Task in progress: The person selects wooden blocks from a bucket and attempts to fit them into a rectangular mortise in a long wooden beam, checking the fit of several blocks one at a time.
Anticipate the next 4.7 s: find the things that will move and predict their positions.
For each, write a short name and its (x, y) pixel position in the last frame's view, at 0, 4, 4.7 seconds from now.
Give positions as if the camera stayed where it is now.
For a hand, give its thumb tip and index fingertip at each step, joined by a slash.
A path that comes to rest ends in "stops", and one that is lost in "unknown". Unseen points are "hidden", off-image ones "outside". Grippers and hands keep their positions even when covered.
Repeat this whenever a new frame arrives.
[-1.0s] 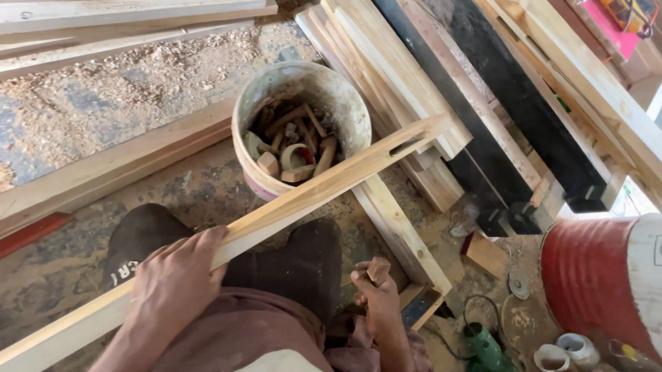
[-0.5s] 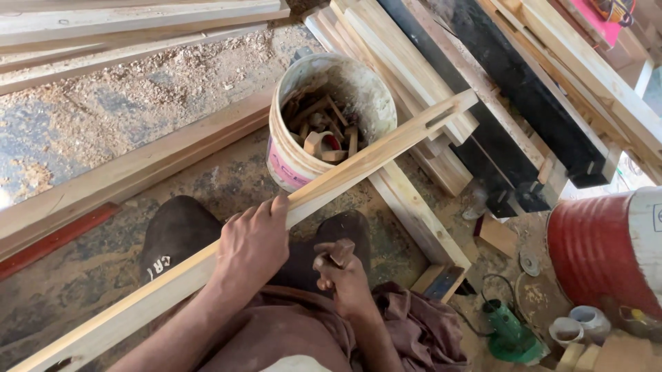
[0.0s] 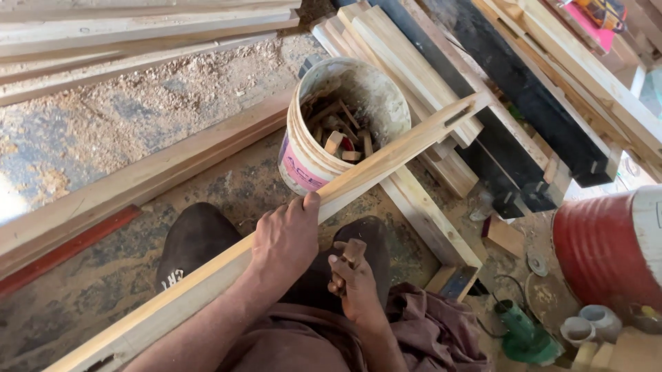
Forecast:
long wooden beam with mortises: (281, 229) (200, 187) (141, 248)
white plastic bucket with pink label: (343, 126) (618, 246) (557, 233)
left hand: (304, 227)/(308, 198) (203, 200)/(194, 172) (156, 238)/(154, 216)
right hand: (335, 256)/(339, 247) (640, 279)/(611, 272) unknown

